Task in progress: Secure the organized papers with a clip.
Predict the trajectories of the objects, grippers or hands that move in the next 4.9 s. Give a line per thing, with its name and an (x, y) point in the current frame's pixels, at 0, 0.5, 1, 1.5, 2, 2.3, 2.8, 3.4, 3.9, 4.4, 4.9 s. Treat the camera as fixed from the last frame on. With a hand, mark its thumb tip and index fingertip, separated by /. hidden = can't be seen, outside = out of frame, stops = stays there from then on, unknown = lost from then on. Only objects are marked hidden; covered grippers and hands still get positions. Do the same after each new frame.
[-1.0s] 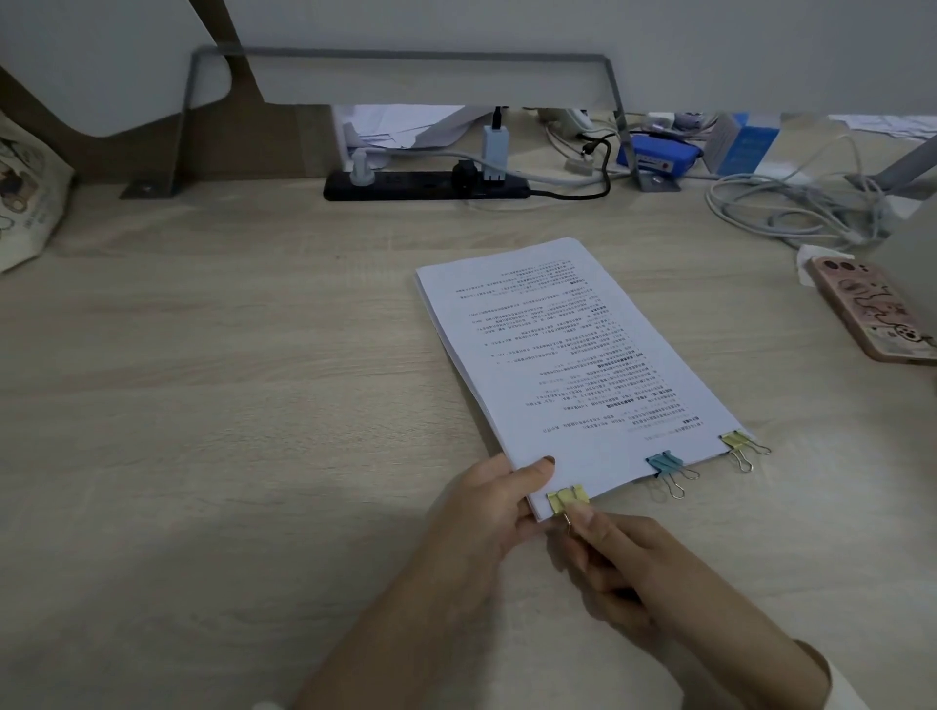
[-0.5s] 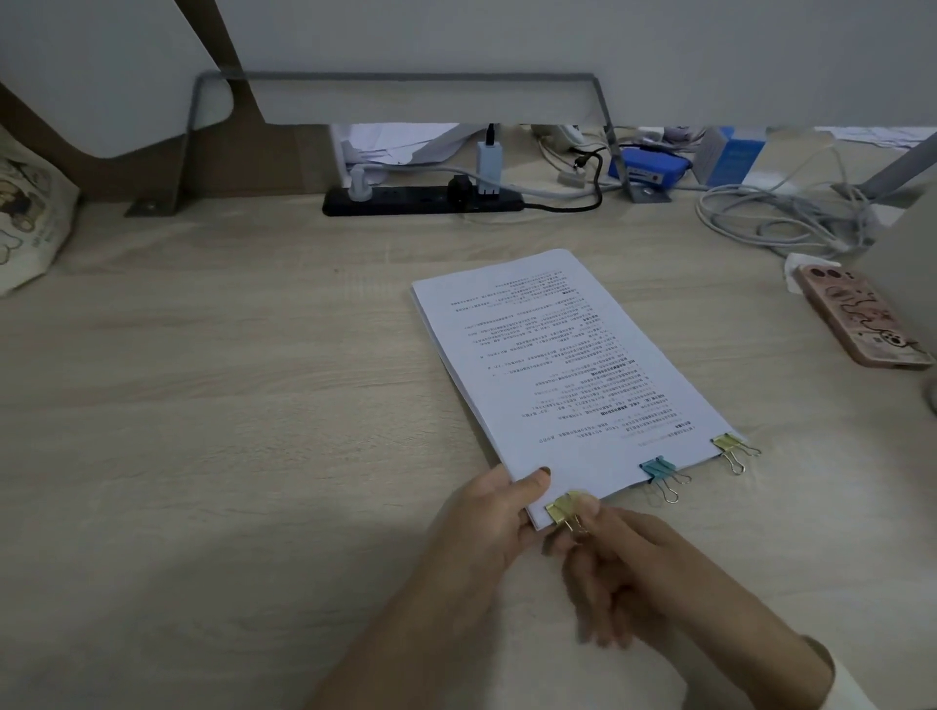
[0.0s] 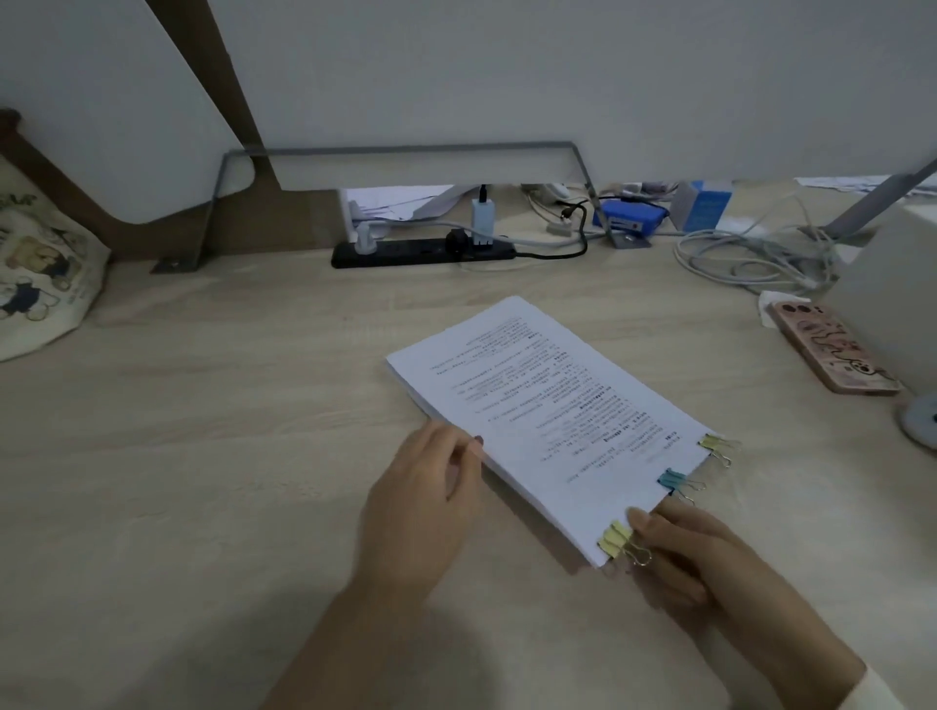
stack of printed papers: (545, 417) (545, 475) (582, 475) (592, 463) (460, 453) (459, 441) (451, 434) (450, 437) (452, 453) (450, 466) (435, 461)
yellow binder clip: (616, 539) (712, 415) (654, 351) (654, 351) (539, 341) (534, 336) (537, 327) (531, 318) (495, 334) stops
left hand: (476, 442)/(480, 460) (547, 472)/(529, 430) (526, 453)/(505, 408) (555, 465)/(516, 391) (409, 437)/(391, 377) (482, 388)/(454, 339) (540, 375)/(509, 326) (543, 376)/(527, 330) (499, 393)/(486, 355) (365, 518)/(344, 452) (327, 544)/(332, 481)
right hand: (625, 517)/(653, 547) (663, 469)/(687, 431) (638, 399)/(642, 365) (650, 433)/(668, 397) (551, 330)/(551, 332) (530, 324)/(539, 337) (529, 321)/(530, 340) (528, 322)/(531, 343) (551, 328)/(564, 325) (562, 499)/(542, 470) (534, 497)/(535, 451)

